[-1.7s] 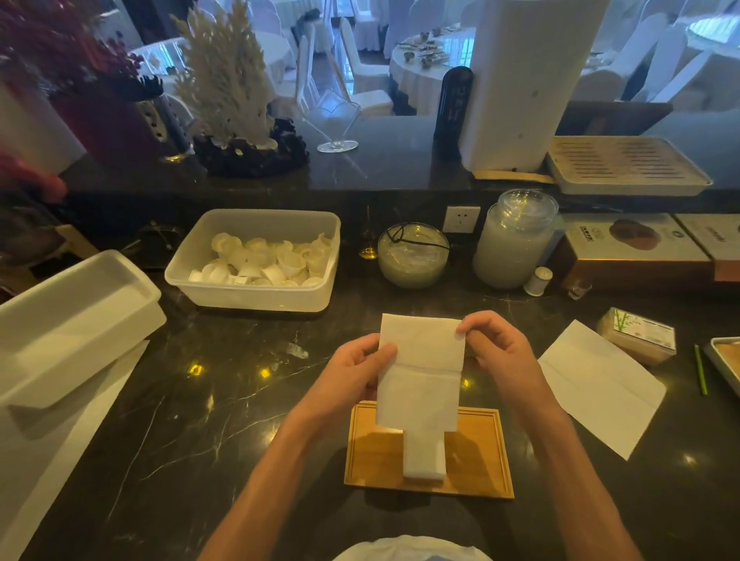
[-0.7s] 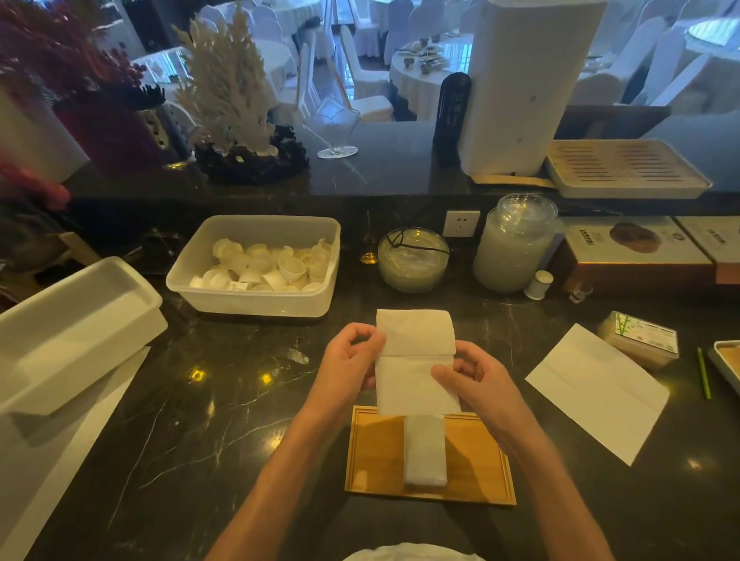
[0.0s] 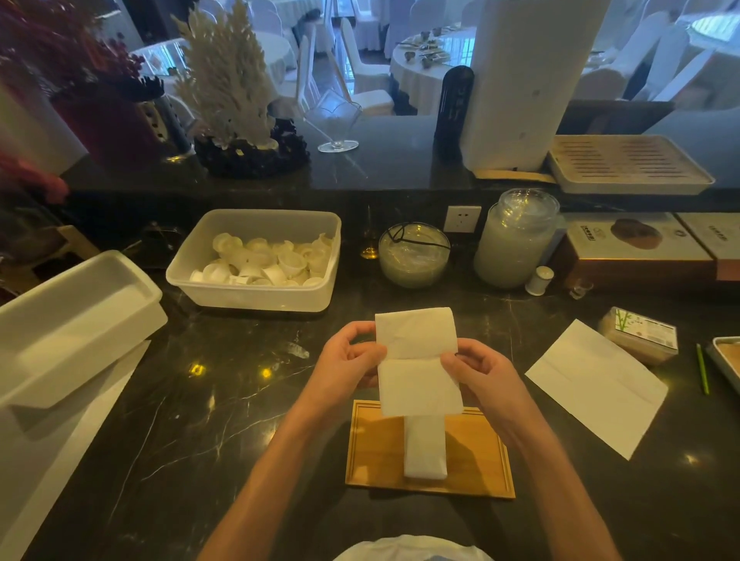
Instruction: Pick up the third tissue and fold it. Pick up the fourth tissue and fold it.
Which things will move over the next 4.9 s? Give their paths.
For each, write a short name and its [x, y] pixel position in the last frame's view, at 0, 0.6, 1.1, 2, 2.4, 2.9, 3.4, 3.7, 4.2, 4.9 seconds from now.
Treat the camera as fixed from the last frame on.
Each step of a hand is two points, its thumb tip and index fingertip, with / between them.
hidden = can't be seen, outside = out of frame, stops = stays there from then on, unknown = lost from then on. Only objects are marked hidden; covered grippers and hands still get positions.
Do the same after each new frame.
white paper tissue: [417, 361] [414, 362] [417, 370] [432, 377] [424, 375] [425, 390] [431, 447] [426, 442] [427, 436] [428, 453]
left hand: [389, 342]/[385, 325] [384, 342]/[384, 328] [390, 350]/[387, 329] [405, 359]/[410, 352] [404, 374]/[407, 355] [416, 386]/[419, 394] [419, 448]/[410, 447] [413, 435]/[403, 443] [430, 446]/[408, 408] [470, 359]/[472, 363]
right hand: [442, 353]/[440, 341] [448, 344]/[436, 343] [439, 351]/[436, 345] [447, 363]/[446, 358] [442, 362]/[451, 327] [433, 392]/[448, 352] [447, 443]/[448, 428] [446, 433]/[447, 419] [433, 437]/[444, 420] [550, 403]/[546, 403]

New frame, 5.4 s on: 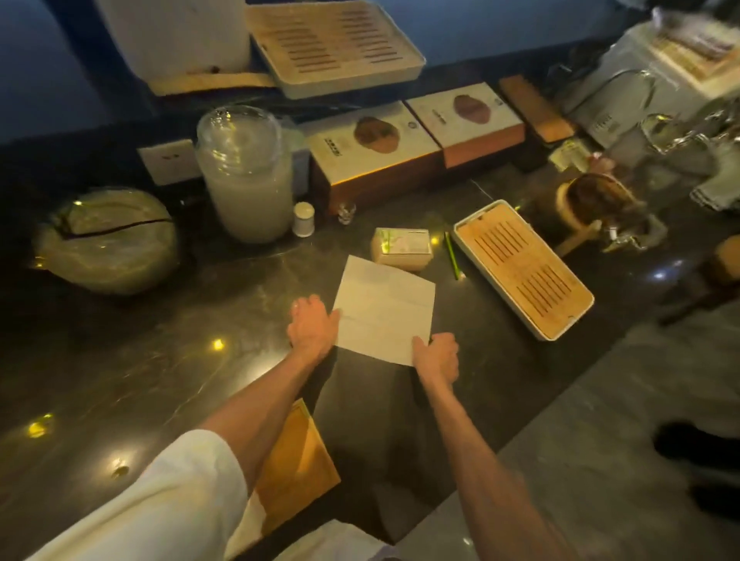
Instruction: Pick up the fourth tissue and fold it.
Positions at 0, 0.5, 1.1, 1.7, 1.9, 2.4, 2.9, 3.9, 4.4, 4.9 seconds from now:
white paper tissue: [384, 310] [334, 324] [122, 485] [186, 536] [180, 517] outside outside outside outside outside
left hand: [336, 310]/[318, 307] [314, 302]/[326, 300] outside/[92, 403] [73, 529]/[94, 491] [61, 534]/[85, 532] [19, 547]/outside [52, 547]/[78, 519] [45, 546]/[66, 507] outside/[73, 546] outside/[103, 507]
right hand: [418, 337]/[434, 343] [378, 352]/[387, 356] [173, 419]/[175, 391] [261, 435]/[241, 425] [279, 421]/[253, 435] [222, 449]/[193, 482] [112, 457]/[108, 413] [163, 483]/[157, 478] [184, 485]/[150, 510] [211, 447]/[178, 479]

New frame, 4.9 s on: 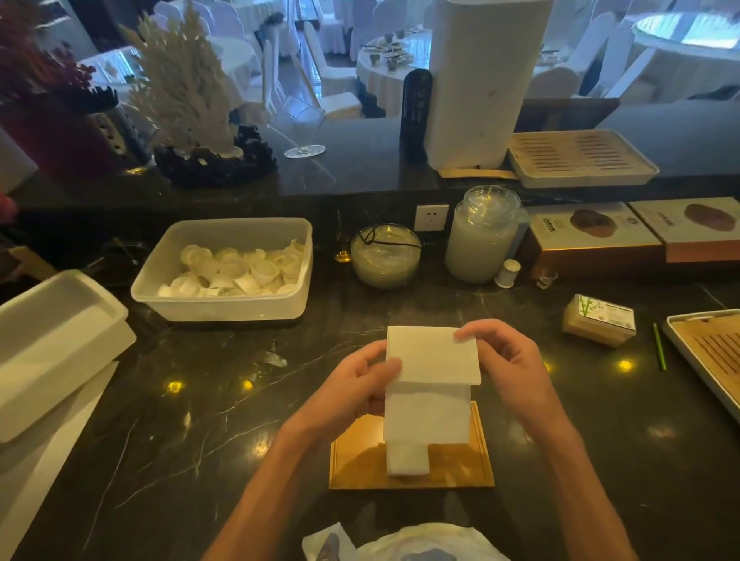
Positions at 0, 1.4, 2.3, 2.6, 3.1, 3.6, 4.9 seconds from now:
white paper tissue: [430, 383] [420, 375] [413, 370] [423, 391] [405, 397] [407, 450] [404, 434]
left hand: [400, 351]/[414, 337] [387, 354]/[398, 340] [398, 375]/[391, 350] [408, 396]/[407, 383] [393, 389]/[392, 389] [388, 451]/[388, 455] [409, 448]/[401, 417]
right hand: [465, 339]/[456, 336] [441, 362]/[437, 348] [452, 340]/[441, 329] [432, 368]/[451, 321] [421, 385]/[417, 390] [425, 450]/[420, 450] [411, 429]/[424, 416]

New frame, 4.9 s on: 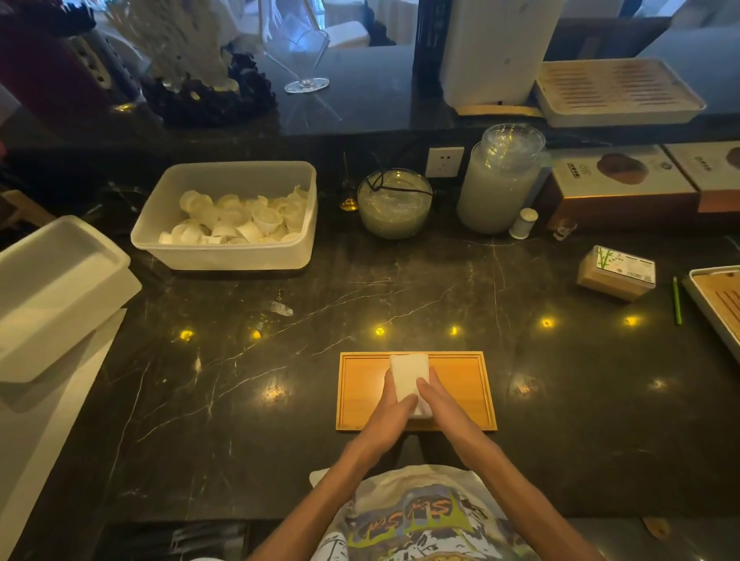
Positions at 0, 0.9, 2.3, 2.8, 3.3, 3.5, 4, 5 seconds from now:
flat rectangular wooden tray: [415, 391] [415, 391] [415, 391] [415, 391] [413, 384] [414, 378] [413, 344] [405, 270]
left hand: [415, 393]/[408, 365] [406, 403]/[400, 367] [402, 378]/[408, 368] [392, 382]/[386, 368] [349, 401]/[354, 393] [355, 397]/[354, 378] [390, 399]/[378, 359] [389, 319]/[379, 285]
right hand: [417, 377]/[430, 364] [422, 407]/[420, 366] [432, 374]/[413, 372] [441, 373]/[426, 375] [477, 378]/[477, 372] [473, 383]/[477, 369] [441, 390]/[447, 358] [429, 307]/[435, 283]

